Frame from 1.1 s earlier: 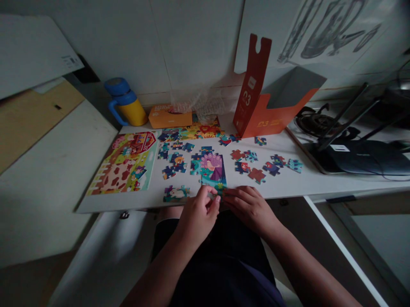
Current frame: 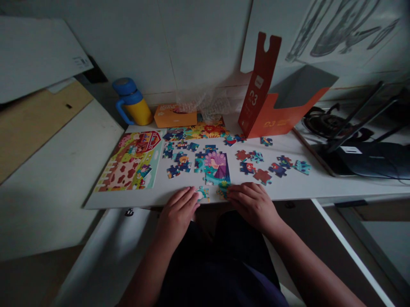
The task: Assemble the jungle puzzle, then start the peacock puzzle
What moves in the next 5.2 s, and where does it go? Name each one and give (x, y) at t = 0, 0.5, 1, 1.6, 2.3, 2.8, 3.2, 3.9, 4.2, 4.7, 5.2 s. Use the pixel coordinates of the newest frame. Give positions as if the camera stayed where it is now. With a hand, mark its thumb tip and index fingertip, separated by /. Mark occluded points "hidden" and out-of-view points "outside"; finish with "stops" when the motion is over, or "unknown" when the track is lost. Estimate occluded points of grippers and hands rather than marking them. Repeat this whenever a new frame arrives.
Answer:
white rabbit puzzle piece: (199, 194) (206, 194) (207, 195) (209, 194) (209, 190) (209, 188) (209, 188) (212, 191) stops
green flowered corner puzzle piece: (224, 194) (224, 193) (222, 192) hidden hidden hidden hidden (226, 183) (227, 183) (226, 187) (226, 187)
left hand: (195, 205)/(201, 194) (199, 207)/(208, 198) (197, 206)/(207, 197) (204, 203)/(210, 199) (204, 199)/(211, 194) (204, 197)/(210, 194) (206, 200)/(211, 196) (210, 203)/(216, 198) (209, 206)/(217, 197) stops
right hand: (232, 201)/(228, 197) (231, 202)/(227, 197) (219, 207)/(210, 202) (225, 205)/(215, 200) (226, 204)/(217, 197) (223, 201)/(217, 196) (221, 203)/(216, 197) (230, 205)/(221, 200) stops

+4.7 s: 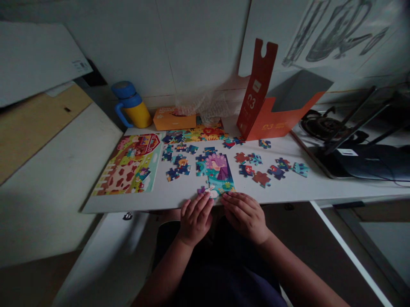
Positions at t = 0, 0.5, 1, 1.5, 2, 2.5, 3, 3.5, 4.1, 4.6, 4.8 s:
light blue leaf puzzle piece: (300, 170) (300, 170) (300, 170) (300, 170) (300, 170) (300, 170) (300, 169) (304, 167) (271, 157) stops
right hand: (227, 210)/(220, 203) (227, 209)/(221, 203) (227, 208)/(221, 203) (228, 209)/(221, 202) (228, 209)/(222, 203) (230, 210)/(222, 203) (296, 173)/(301, 163) (297, 170)/(303, 162) (277, 154)/(275, 152) (258, 173)/(257, 172) (259, 173)/(258, 172)

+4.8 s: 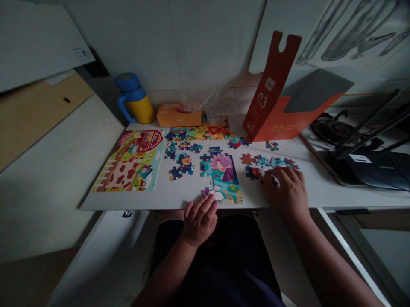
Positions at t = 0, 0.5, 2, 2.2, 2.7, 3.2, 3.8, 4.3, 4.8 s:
teal puzzle piece: (170, 153) (170, 153) (176, 152) (170, 149) (198, 176) (203, 174) (191, 173) (182, 175) (182, 181)
left hand: (212, 211)/(217, 203) (211, 212)/(218, 203) (179, 162)/(182, 150) (175, 155)/(171, 151) (195, 173)/(197, 170) (205, 178)/(201, 173) (188, 172)/(189, 176) (186, 182)/(176, 176) (191, 184)/(184, 180)

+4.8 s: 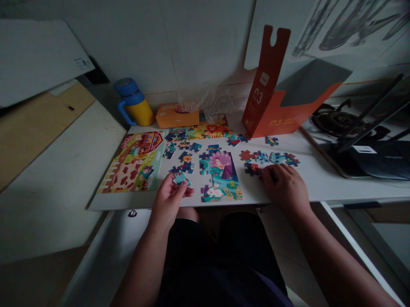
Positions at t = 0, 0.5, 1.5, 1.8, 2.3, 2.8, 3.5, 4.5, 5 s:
teal puzzle piece: (181, 179) (202, 176) (208, 177) stops
left hand: (189, 182)/(183, 178) (201, 177)/(201, 172) (206, 180)/(208, 173) (207, 181)/(208, 177) (207, 180)/(207, 177) (212, 186)/(215, 181) (210, 185)/(213, 183) stops

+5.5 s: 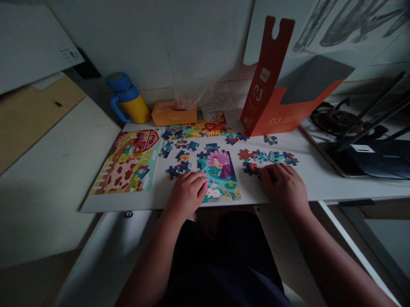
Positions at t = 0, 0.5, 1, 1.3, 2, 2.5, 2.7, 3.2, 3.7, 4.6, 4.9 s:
teal puzzle piece with white patch: (168, 146) (169, 148) (163, 146) (176, 156) (192, 181) (194, 182) (195, 182) (195, 180) (194, 180) stops
left hand: (207, 184)/(210, 182) (171, 152)/(175, 145) (171, 146)/(166, 144) (179, 156)/(171, 157) (191, 182)/(186, 187) (191, 182)/(187, 186) (192, 183)/(191, 183) (198, 186)/(199, 183) (197, 186)/(198, 185) (193, 188)/(192, 195) (194, 187)/(192, 195)
right hand: (264, 171)/(263, 173) (264, 170)/(264, 174) (265, 170)/(263, 173) (265, 170)/(264, 173) (264, 171)/(264, 174) (264, 171)/(264, 174) (264, 171)/(264, 174) (297, 172)/(292, 172) (283, 162)/(286, 154) (261, 159)/(266, 153) (252, 178)/(252, 180)

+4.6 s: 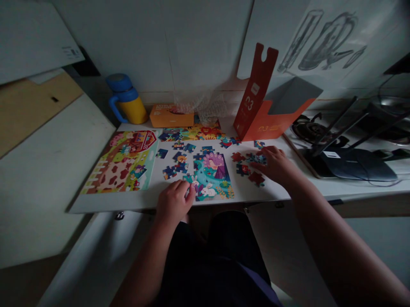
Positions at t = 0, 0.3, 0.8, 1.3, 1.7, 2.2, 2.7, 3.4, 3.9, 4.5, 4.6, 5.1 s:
teal and purple edge puzzle piece: (138, 171) (138, 171) (138, 171) (138, 171) (138, 171) (137, 174) (156, 180) (188, 192) (191, 194) stops
left hand: (191, 187)/(189, 194) (191, 187)/(189, 194) (191, 188)/(190, 194) (191, 188)/(190, 194) (164, 178)/(162, 172) (141, 177)/(134, 172) unknown
right hand: (252, 162)/(256, 156) (245, 178)/(244, 180) (243, 178)/(243, 179) (244, 177)/(244, 179) (245, 177)/(246, 179) (246, 176)/(246, 180) (246, 176)/(246, 179) (246, 176)/(246, 179) (247, 176)/(246, 178) (246, 177)/(245, 178) stops

